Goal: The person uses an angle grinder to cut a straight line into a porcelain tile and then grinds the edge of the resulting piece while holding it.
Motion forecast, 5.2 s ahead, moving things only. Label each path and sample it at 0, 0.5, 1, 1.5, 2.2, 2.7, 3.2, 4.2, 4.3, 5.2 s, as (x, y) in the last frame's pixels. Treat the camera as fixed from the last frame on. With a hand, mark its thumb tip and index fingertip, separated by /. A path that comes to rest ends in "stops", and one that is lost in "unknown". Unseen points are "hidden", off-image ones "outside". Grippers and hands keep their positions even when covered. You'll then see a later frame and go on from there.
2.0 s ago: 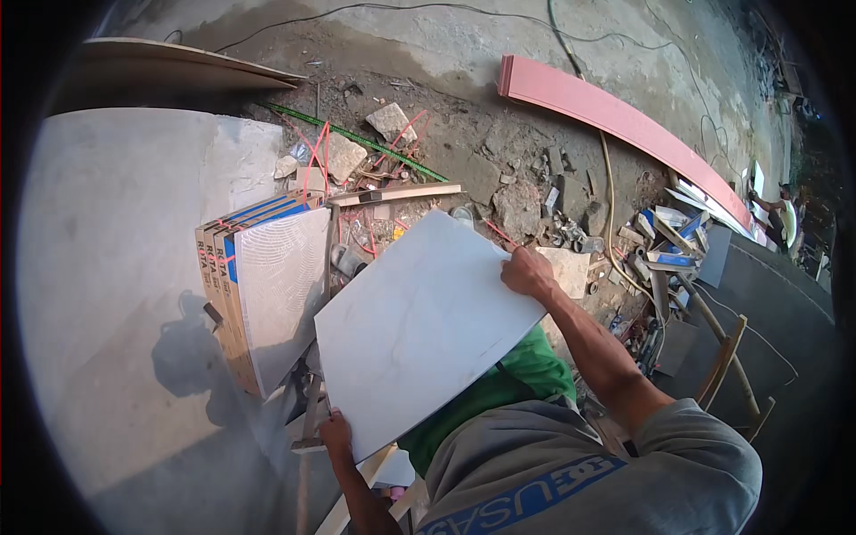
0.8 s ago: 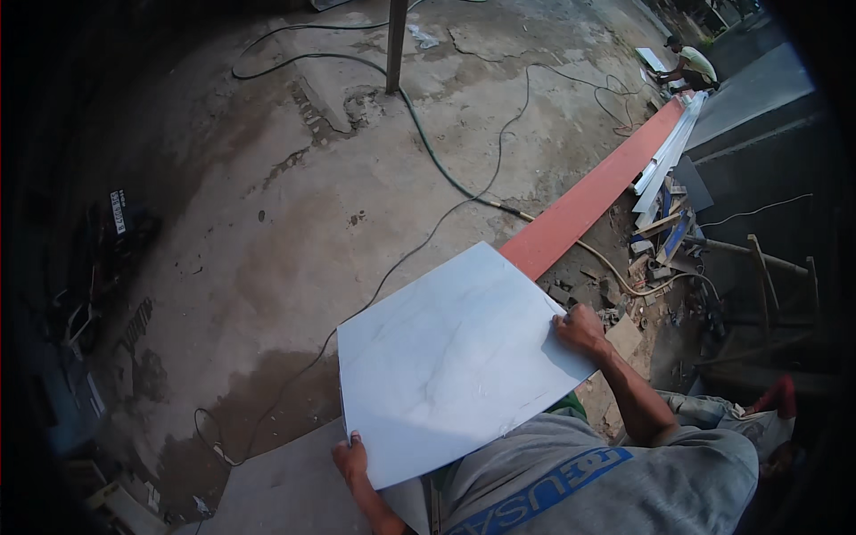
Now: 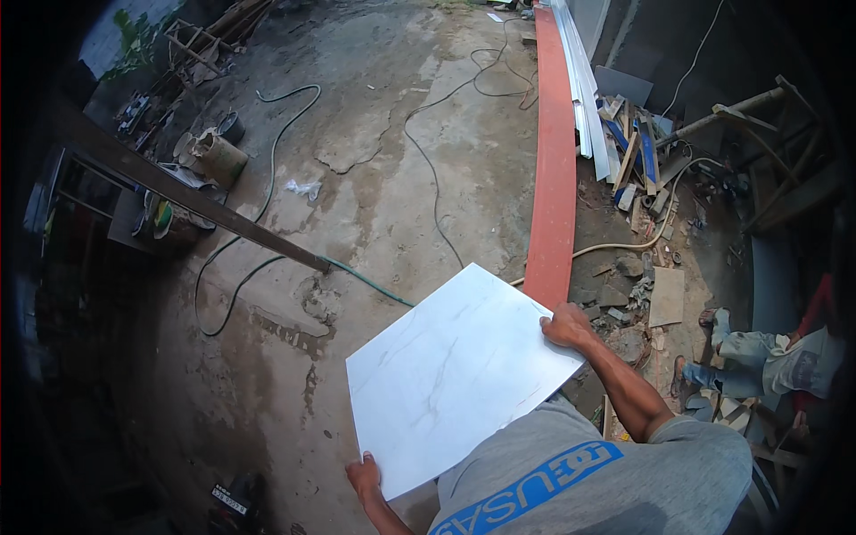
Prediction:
large white marble-pattern tile: (455, 374) (415, 220) (392, 114) (393, 55) (413, 12) outside outside outside outside outside
left hand: (367, 452)/(362, 463) (314, 250)/(308, 262) (307, 121)/(300, 131) (320, 69)/(315, 78) (366, 4)/(359, 8) outside outside outside outside outside
right hand: (544, 324)/(559, 325) (505, 208)/(525, 218) (461, 100)/(475, 110) (444, 29)/(456, 35) (452, 4)/(460, 11) outside outside outside outside (571, 9)/(570, 9)

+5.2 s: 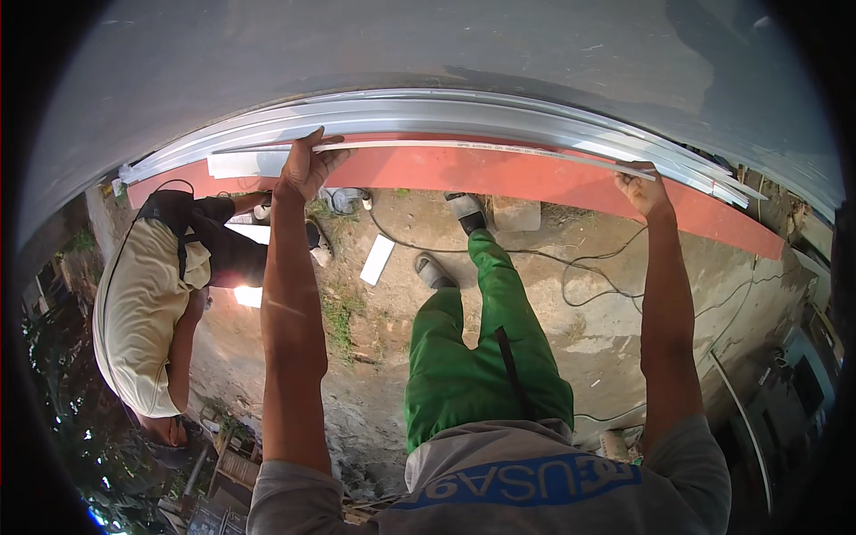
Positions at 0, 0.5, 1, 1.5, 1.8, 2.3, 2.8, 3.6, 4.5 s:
large white marble-pattern tile: (461, 144) (476, 101) (483, 97) stops
left hand: (323, 130)/(335, 135) (324, 75)/(340, 73) (417, 251)/(419, 246) (431, 381)/(435, 370) (432, 410)/(434, 400) (488, 418)/(492, 411) (484, 423)/(490, 418) (408, 438)/(410, 433) (345, 444)/(350, 437)
right hand: (633, 158)/(624, 160) (634, 100)/(617, 99) (545, 255)/(551, 256) (548, 301)/(548, 305) (563, 341)/(568, 333) (572, 358)/(572, 353) (544, 365)/(542, 358) (347, 423)/(355, 418) (325, 386)/(331, 386)

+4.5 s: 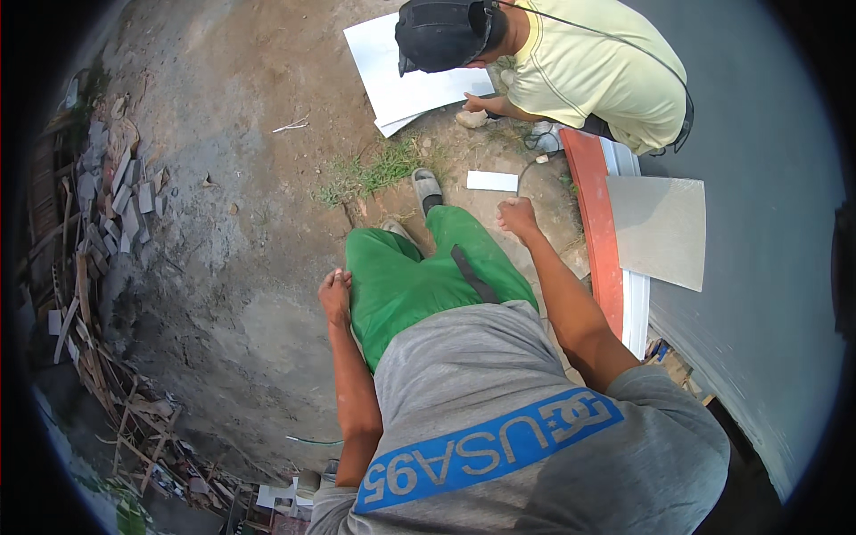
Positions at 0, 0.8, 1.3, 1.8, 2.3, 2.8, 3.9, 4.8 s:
left hand: (339, 270)/(342, 268) (288, 271)/(294, 268) (294, 272)/(301, 270) (293, 267)/(300, 266) (288, 252)/(295, 250) stops
right hand: (500, 204)/(497, 211) (460, 263)/(455, 268) (437, 256)/(434, 259) (447, 257)/(441, 262) (447, 262)/(444, 265) (444, 268)/(444, 272) stops

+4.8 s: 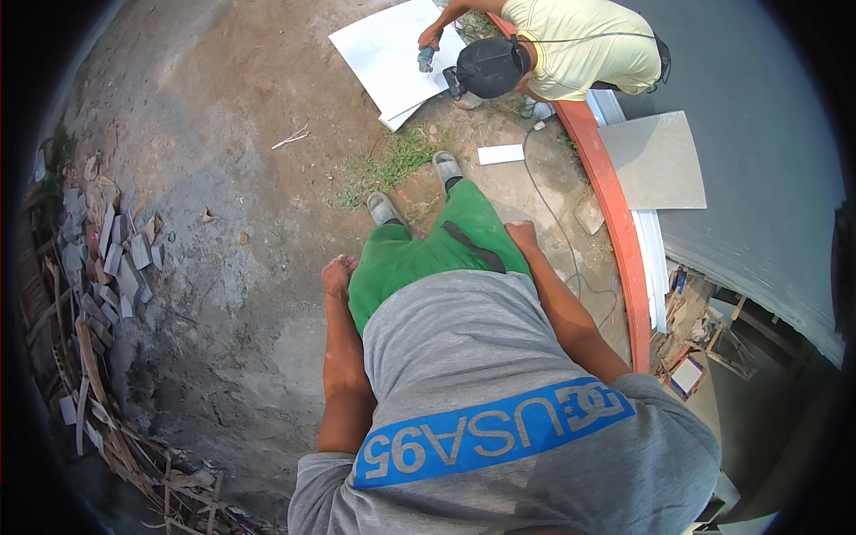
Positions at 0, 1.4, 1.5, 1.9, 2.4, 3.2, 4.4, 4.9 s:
left hand: (341, 255)/(346, 254) (368, 278)/(370, 278) (376, 290)/(376, 290) (379, 315)/(376, 315) (404, 301)/(397, 296) (391, 308)/(388, 306) (394, 311)/(388, 310) (396, 314)/(391, 312)
right hand: (506, 226)/(506, 232) (511, 303)/(507, 303) (508, 320)/(503, 321) (492, 362)/(488, 364) (502, 342)/(498, 342) (497, 342)/(492, 343) stops

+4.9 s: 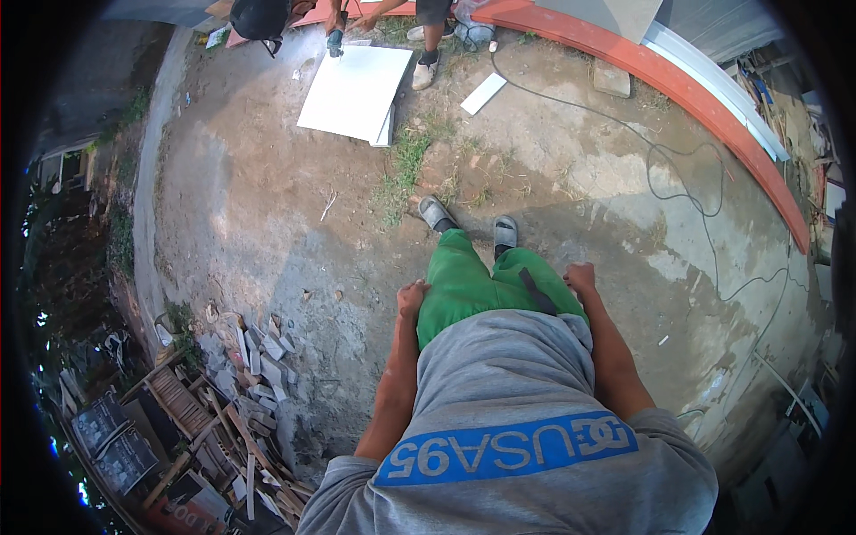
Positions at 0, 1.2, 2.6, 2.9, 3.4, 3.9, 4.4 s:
left hand: (422, 280)/(425, 282) (420, 272)/(425, 276) (402, 272)/(407, 271) (401, 262)/(405, 260) (392, 308)/(395, 310) (383, 291)/(390, 294) (371, 297)/(375, 298)
right hand: (569, 265)/(566, 271) (567, 259)/(565, 262) (552, 343)/(552, 351) (564, 278)/(569, 268) (544, 286)/(545, 289) (528, 307)/(527, 310) (519, 302)/(519, 306)

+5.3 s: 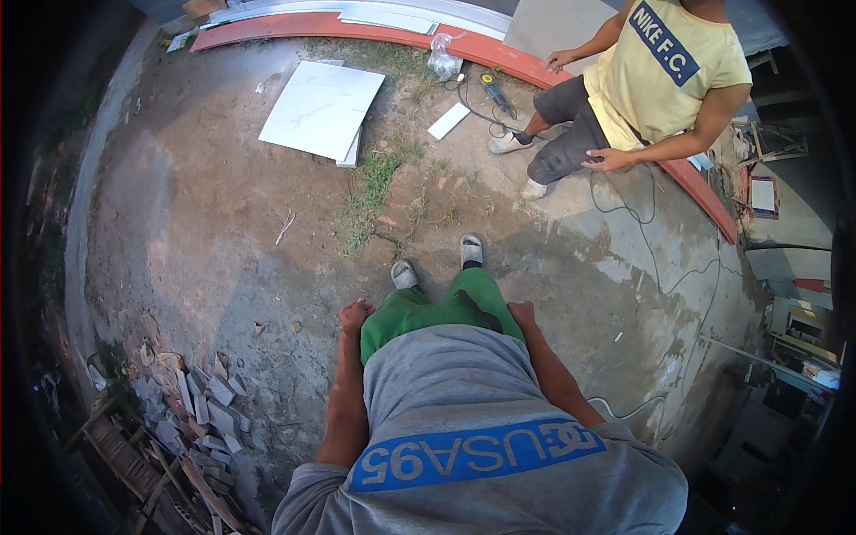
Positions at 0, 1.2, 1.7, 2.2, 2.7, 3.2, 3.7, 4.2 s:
small white rectangular tile strip: (448, 120) (448, 120) (448, 120) (448, 120) (427, 104) (413, 32) (342, 65) (357, 65)
left hand: (361, 297)/(367, 299) (359, 155)/(362, 162) (339, 135)/(342, 143) (337, 114)/(337, 120) (357, 87)/(355, 90) (343, 84)/(338, 85) (307, 94)/(300, 102) (308, 111)/(304, 118)
right hand: (509, 303)/(509, 306) (472, 139)/(471, 139) (466, 103)/(464, 108) (423, 121)/(436, 129) (427, 127)/(446, 135) (436, 51)/(447, 41) (360, 102)/(342, 97) (391, 88)/(376, 77)

